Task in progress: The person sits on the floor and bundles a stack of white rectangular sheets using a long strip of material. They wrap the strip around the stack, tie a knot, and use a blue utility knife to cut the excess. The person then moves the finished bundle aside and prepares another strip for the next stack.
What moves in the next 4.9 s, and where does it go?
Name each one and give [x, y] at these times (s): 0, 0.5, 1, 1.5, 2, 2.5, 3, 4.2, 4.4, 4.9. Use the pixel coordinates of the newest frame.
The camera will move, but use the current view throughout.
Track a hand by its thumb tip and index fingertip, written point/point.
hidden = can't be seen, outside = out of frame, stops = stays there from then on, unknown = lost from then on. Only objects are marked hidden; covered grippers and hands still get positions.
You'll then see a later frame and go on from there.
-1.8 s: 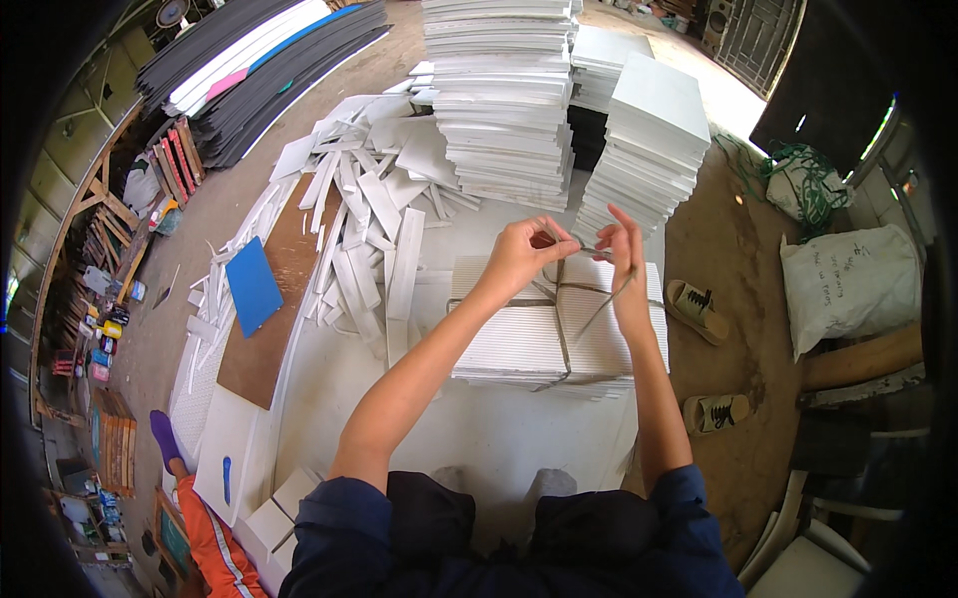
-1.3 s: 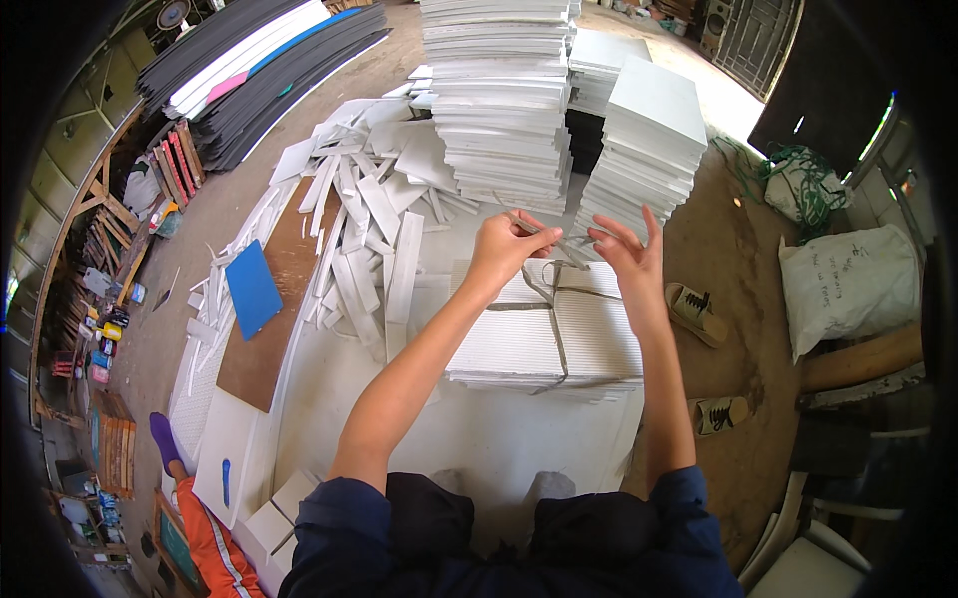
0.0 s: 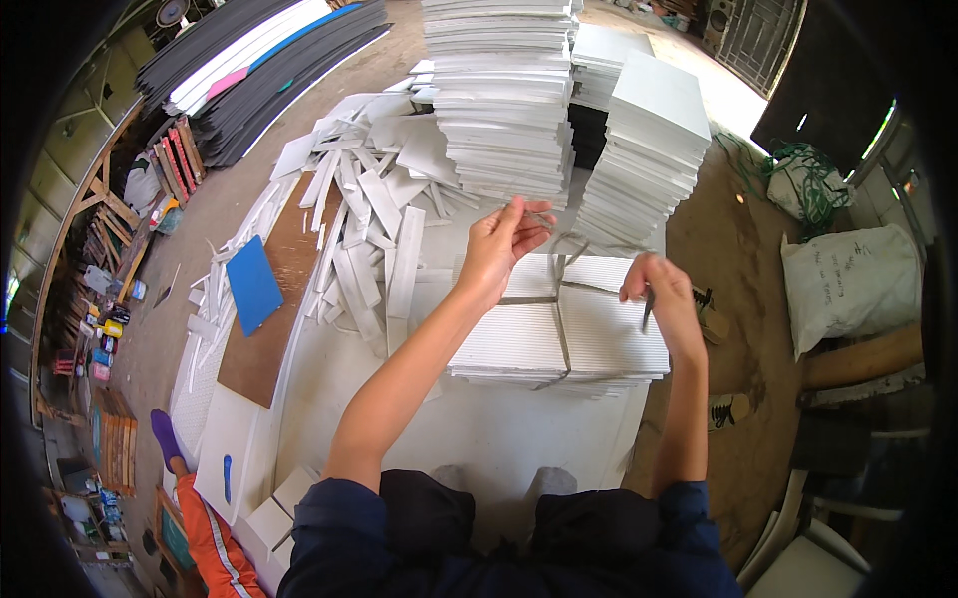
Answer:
grey tying strip: [560, 281] [558, 290] [550, 312] [549, 297] [548, 305] [546, 310] [546, 298] [550, 299] [546, 297] [554, 299]
left hand: [517, 196]/[537, 214] [436, 244]/[431, 279] [426, 291]/[410, 303] [464, 303]/[448, 307] [481, 340]/[455, 348] [468, 343]/[443, 352] [508, 349]/[490, 352] [379, 323]/[366, 292] [483, 322]/[477, 298] [546, 274]/[545, 285]
right hand: [649, 257]/[639, 290] [688, 235]/[691, 272] [682, 275]/[690, 308] [627, 319]/[634, 311] [606, 288]/[625, 288] [606, 291]/[625, 291] [610, 268]/[605, 293] [553, 294]/[589, 300] [551, 293]/[584, 298] [573, 307]/[587, 317]

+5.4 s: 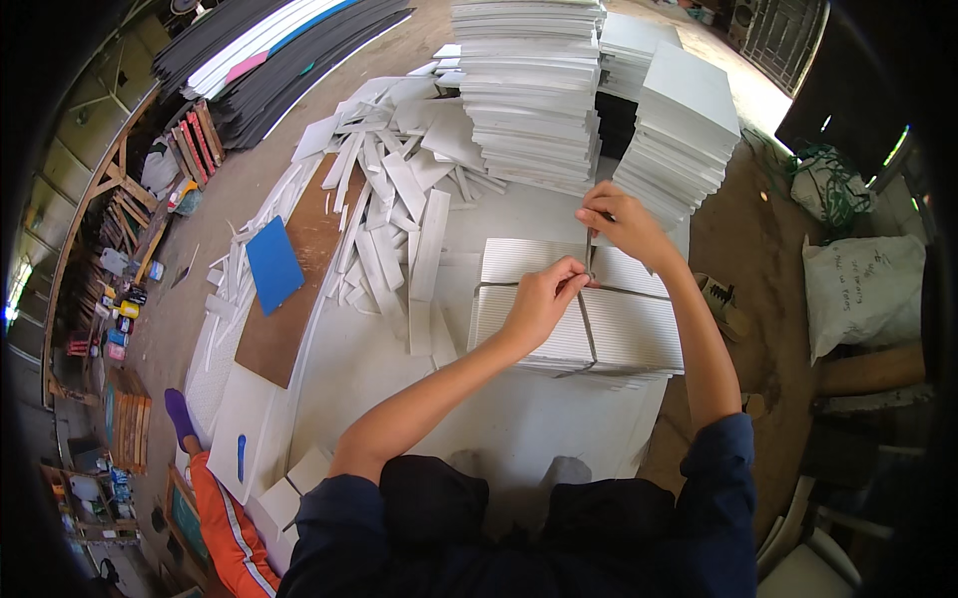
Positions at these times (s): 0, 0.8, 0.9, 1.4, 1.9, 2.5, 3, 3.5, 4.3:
grey tying strip: [585, 283] [577, 278] [576, 279] [579, 281] [582, 279] [580, 283] [584, 287] [575, 290] [485, 317]
left hand: [585, 278]/[581, 280] [574, 270]/[571, 269] [573, 270]/[570, 271] [575, 273]/[569, 280] [581, 281]/[573, 273] [574, 277]/[572, 275] [581, 289]/[567, 286] [523, 286]/[498, 291] [292, 344]/[294, 364]
right hand: [584, 214]/[587, 222] [589, 277]/[590, 239] [590, 274]/[592, 242] [593, 275]/[609, 248] [596, 268]/[619, 244] [594, 279]/[610, 256] [596, 291]/[603, 272] [627, 291]/[636, 283] [620, 202]/[622, 193]

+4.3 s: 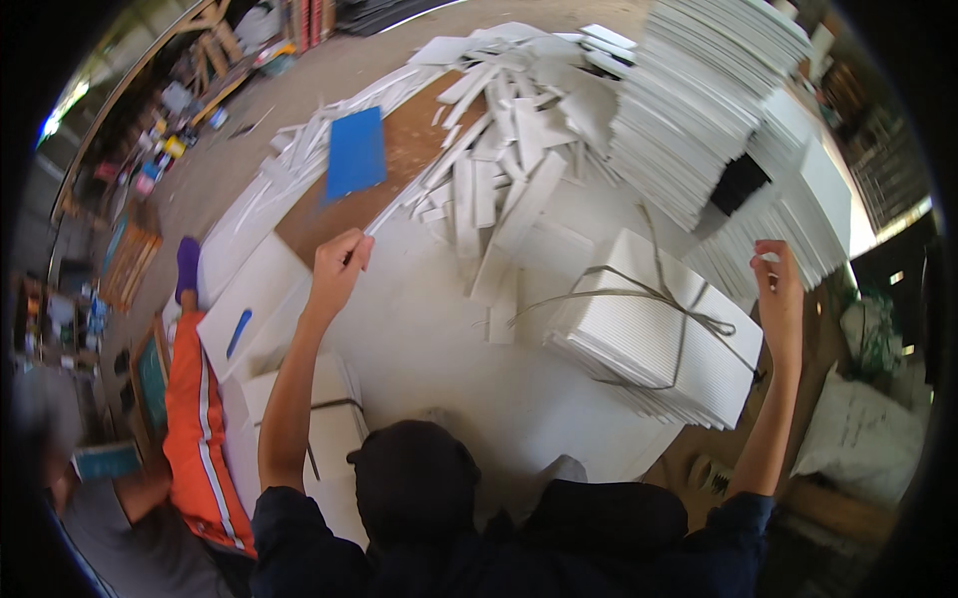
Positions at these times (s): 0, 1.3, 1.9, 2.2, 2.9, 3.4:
blue utility knife: hidden hidden [457, 150] [459, 145] [470, 181] [728, 153]
long white sheet offcut: hidden [443, 162] [468, 157] [499, 194] hidden hidden
left hand: [373, 240]/[363, 262] [436, 205]/[427, 186] [456, 196]/[450, 180] [462, 179]/[455, 159] [469, 196]/[462, 184] [517, 167]/[533, 174]
right hand: [754, 263]/[756, 255] [468, 176]/[459, 164] [468, 180]/[458, 167] [489, 172]/[484, 162] [458, 172]/[465, 180] [719, 151]/[715, 151]

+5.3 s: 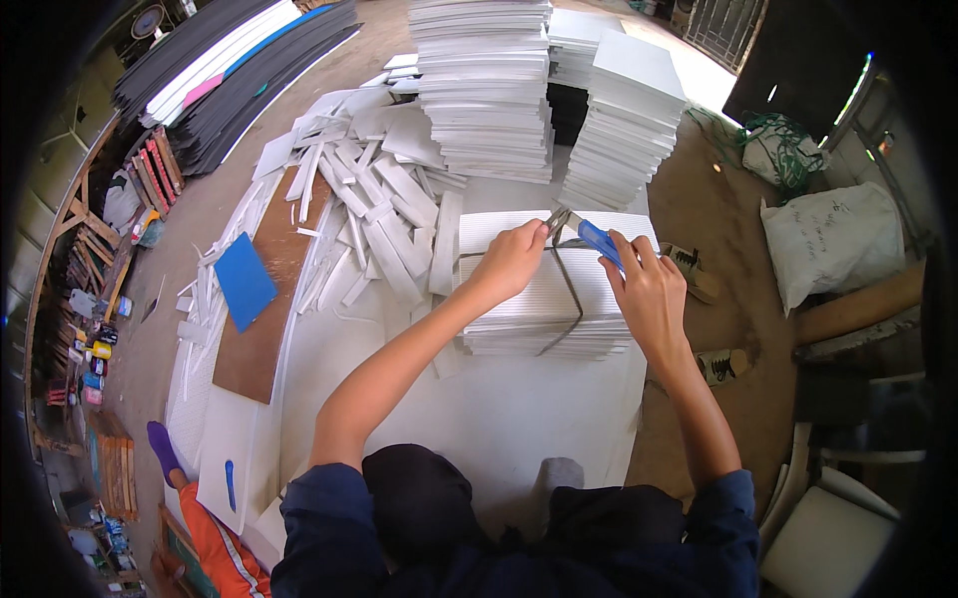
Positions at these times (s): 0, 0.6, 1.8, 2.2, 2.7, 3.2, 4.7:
blue utility knife: [597, 239] [600, 239] [502, 290] [425, 370] stops
left hand: [545, 227]/[538, 239] [563, 225]/[553, 243] [485, 270]/[496, 270] [405, 356]/[416, 360] [402, 361]/[388, 353] [486, 265]/[482, 246] [415, 299]/[435, 269]
right hand: [607, 264]/[618, 238] [610, 256]/[622, 246] [508, 287]/[502, 324] [434, 373]/[438, 376] [507, 402]/[509, 387] [703, 304]/[697, 293] [679, 272]/[656, 258]

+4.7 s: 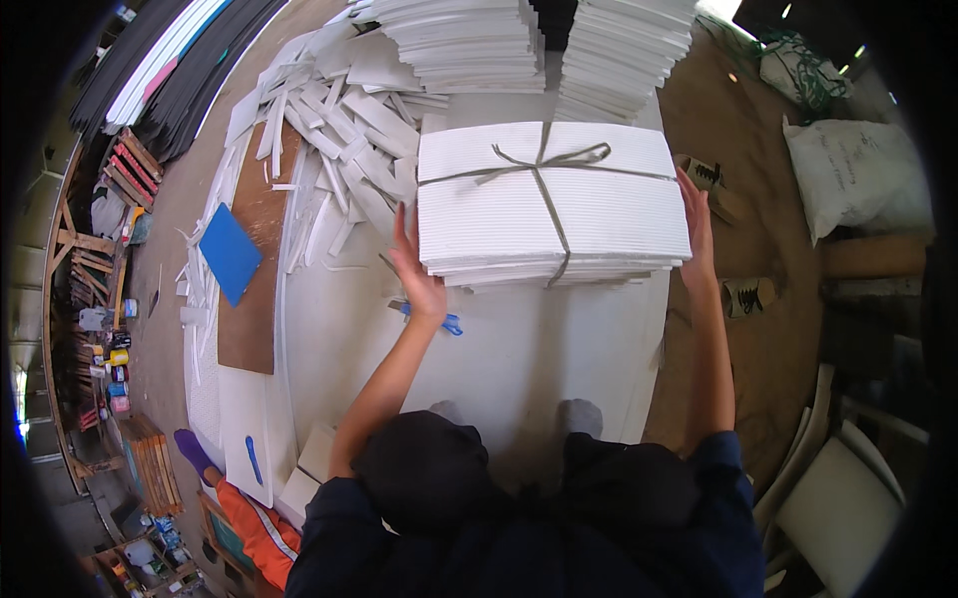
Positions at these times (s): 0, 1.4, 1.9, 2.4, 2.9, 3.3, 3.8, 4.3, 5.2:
bundle of white rectangular sheets: [551, 202] [547, 202] [548, 203] [549, 198] [559, 210] [688, 176] hidden hidden [827, 291]
grey tying strip: [536, 166] [536, 166] [536, 166] [540, 160] [546, 185] [749, 116] hidden hidden [862, 275]
left hand: [388, 249]/[410, 207] [409, 270]/[413, 224] [392, 243]/[390, 211] [517, 170]/[508, 154] [512, 200]/[500, 176] [704, 124]/[696, 60] unknown
right hand: [703, 191]/[673, 173] [719, 207]/[677, 179] [699, 193]/[696, 162] [565, 169]/[532, 122] [527, 202]/[524, 153] [744, 154]/[723, 72] unknown

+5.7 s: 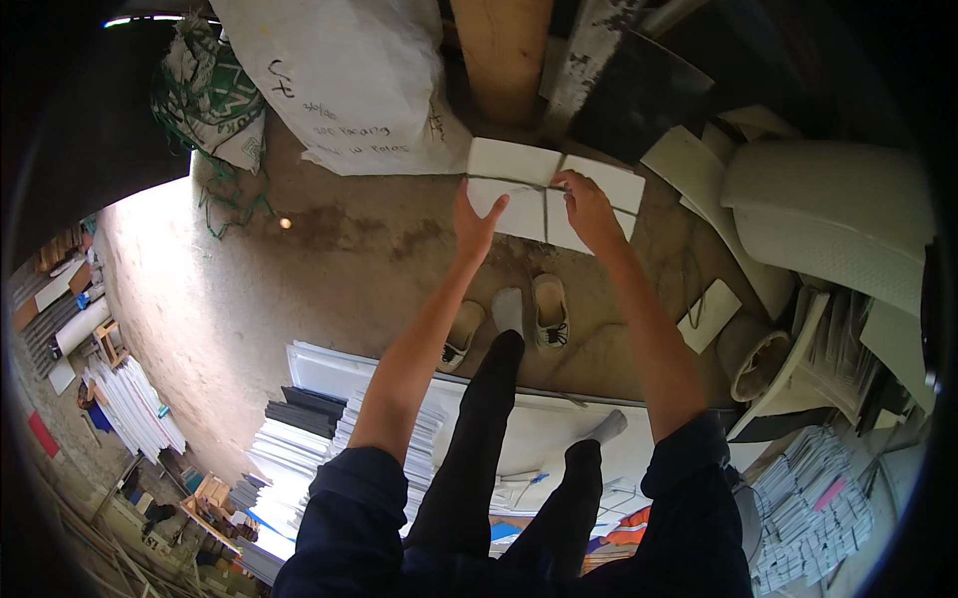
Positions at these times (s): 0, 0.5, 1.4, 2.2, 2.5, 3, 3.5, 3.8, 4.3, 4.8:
long frayed grey strip: [689, 277] [689, 277] [662, 323] [783, 586] outside outside outside outside outside outside
left hand: [503, 198]/[468, 179] [610, 309]/[600, 290] [669, 301]/[666, 307] outside outside outside outside outside outside outside
right hand: [573, 196]/[562, 182] [679, 332]/[681, 325] [666, 330]/[667, 323] [839, 547]/[838, 539] unknown

